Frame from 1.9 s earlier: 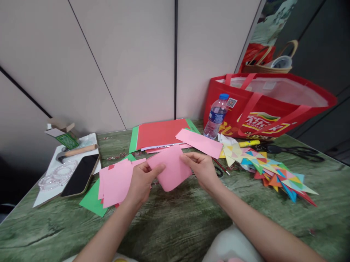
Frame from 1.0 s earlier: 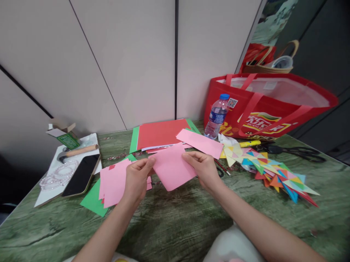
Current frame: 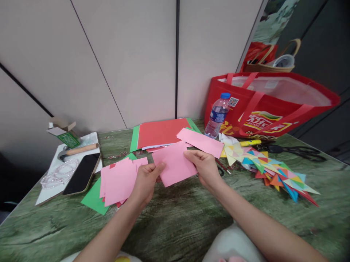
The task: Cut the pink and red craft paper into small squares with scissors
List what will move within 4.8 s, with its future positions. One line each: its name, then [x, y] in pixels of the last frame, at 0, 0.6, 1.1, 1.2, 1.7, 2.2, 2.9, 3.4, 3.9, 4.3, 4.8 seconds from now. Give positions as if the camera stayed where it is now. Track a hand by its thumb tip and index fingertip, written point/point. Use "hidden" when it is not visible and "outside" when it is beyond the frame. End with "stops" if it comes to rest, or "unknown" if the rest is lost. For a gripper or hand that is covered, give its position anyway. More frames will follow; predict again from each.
folded pink paper sheet: [174, 164] [176, 160] [176, 160] [177, 159] [174, 156] [175, 191] [161, 179] [166, 173] [132, 177] [151, 184] [151, 191]
stack of small pink, red and green papers: [116, 183] [116, 183] [116, 183] [116, 183] [116, 183] [116, 183] [116, 183] [119, 189] [120, 193] [145, 195] [147, 201]
left hand: [168, 163]/[163, 176] [172, 166]/[174, 174] [172, 167]/[172, 175] [174, 168]/[174, 173] [167, 162]/[170, 167] [171, 177]/[160, 189] [154, 171]/[140, 179] unknown
right hand: [185, 154]/[184, 154] [187, 151]/[186, 152] [187, 151]/[187, 151] [188, 151]/[187, 151] [186, 152]/[184, 155] [174, 174]/[168, 169] [185, 157]/[182, 158] [170, 162]/[169, 169] [142, 171]/[143, 169] [157, 178]/[162, 158] [160, 185]/[160, 169]

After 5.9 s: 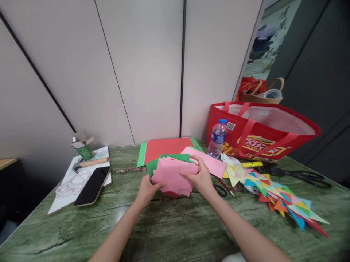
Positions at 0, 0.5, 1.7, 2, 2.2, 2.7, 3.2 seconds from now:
folded pink paper sheet: [175, 177] [173, 179] [173, 182] [173, 185] [173, 189] [173, 185] [172, 183]
left hand: [168, 183]/[163, 175] [167, 183]/[156, 167] [174, 189]/[160, 164] [174, 191]/[168, 169] [168, 184]/[169, 172] [164, 176]/[168, 170] [166, 177]/[164, 171]
right hand: [181, 173]/[188, 158] [179, 178]/[189, 157] [173, 183]/[183, 164] [179, 175]/[186, 161] [178, 176]/[177, 168] [183, 173]/[176, 166] [175, 181]/[180, 165]

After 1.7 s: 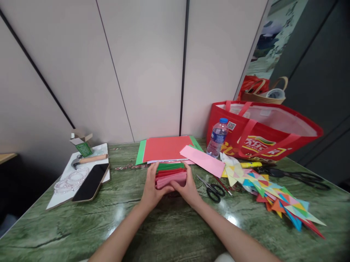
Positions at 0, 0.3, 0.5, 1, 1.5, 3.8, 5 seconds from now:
folded pink paper sheet: [171, 181] [171, 183] [171, 188] [171, 184] [170, 182] [175, 193] [175, 192]
stack of small pink, red and green papers: [171, 175] [172, 176] [170, 178] [170, 177] [170, 177] [175, 195] [177, 196]
white unicorn plush with pink mane: [224, 258] [224, 258] [224, 258] [224, 258] [224, 258] [224, 258] outside
left hand: [172, 187]/[158, 163] [172, 190]/[166, 167] [166, 183]/[167, 171] [162, 175]/[166, 168] [164, 176]/[162, 170] [177, 202]/[176, 188] unknown
right hand: [172, 181]/[181, 162] [177, 174]/[185, 160] [176, 175]/[175, 166] [181, 172]/[174, 165] [173, 180]/[179, 164] unknown

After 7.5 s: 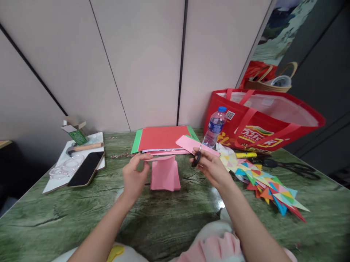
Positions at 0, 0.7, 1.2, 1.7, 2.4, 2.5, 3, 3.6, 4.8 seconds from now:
folded pink paper sheet: [163, 162] [160, 170] [171, 174] [155, 156] [150, 149] [148, 150] [151, 154] [148, 156] [153, 160]
small black-handled scissors: [197, 155] [192, 164] [196, 164] [192, 165] [198, 161] [186, 172] [162, 195] [163, 195] [167, 192]
left hand: [147, 163]/[152, 160] [153, 160]/[156, 158] [158, 161]/[168, 162] [149, 159]/[148, 152] [150, 157]/[148, 152] [148, 156]/[145, 150] [156, 163]/[156, 168] [151, 165]/[155, 168] [157, 171]/[162, 176]
right hand: [195, 155]/[193, 151] [181, 165]/[189, 159] [188, 167]/[185, 159] [185, 159]/[180, 157] [189, 159]/[185, 153] [180, 169]/[175, 163] [152, 205]/[153, 196] [154, 212]/[155, 199] [158, 202]/[157, 190]

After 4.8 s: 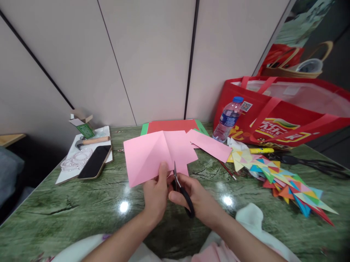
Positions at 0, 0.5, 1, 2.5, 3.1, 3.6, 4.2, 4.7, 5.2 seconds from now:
left hand: [166, 166]/[171, 171] [165, 166]/[171, 171] [166, 165]/[171, 170] [167, 164]/[169, 166] stops
right hand: [169, 200]/[167, 186] [169, 199]/[168, 186] [169, 200]/[169, 187] [166, 198]/[169, 188] [166, 198]/[166, 188] [165, 198]/[167, 190] [166, 197]/[169, 192] stops

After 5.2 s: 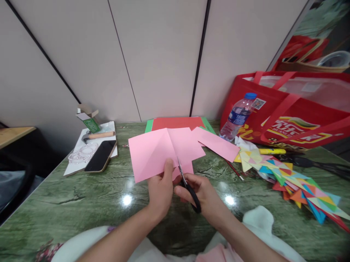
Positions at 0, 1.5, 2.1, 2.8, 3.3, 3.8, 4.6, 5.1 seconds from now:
folded pink paper sheet: [167, 151] [172, 152] [172, 152] [172, 152] [172, 152] [173, 152] [174, 155] [175, 155]
left hand: [171, 160]/[172, 161] [175, 163]/[177, 164] [175, 163]/[178, 166] [175, 164]/[177, 167] [176, 164]/[177, 166] [176, 164]/[178, 169] [178, 166]/[181, 170] [179, 166]/[182, 175]
right hand: [173, 192]/[175, 190] [174, 190]/[177, 181] [174, 192]/[177, 182] [173, 191]/[177, 185] [173, 189]/[177, 186] [175, 188]/[179, 188] [176, 187]/[178, 177] [175, 187]/[181, 180]

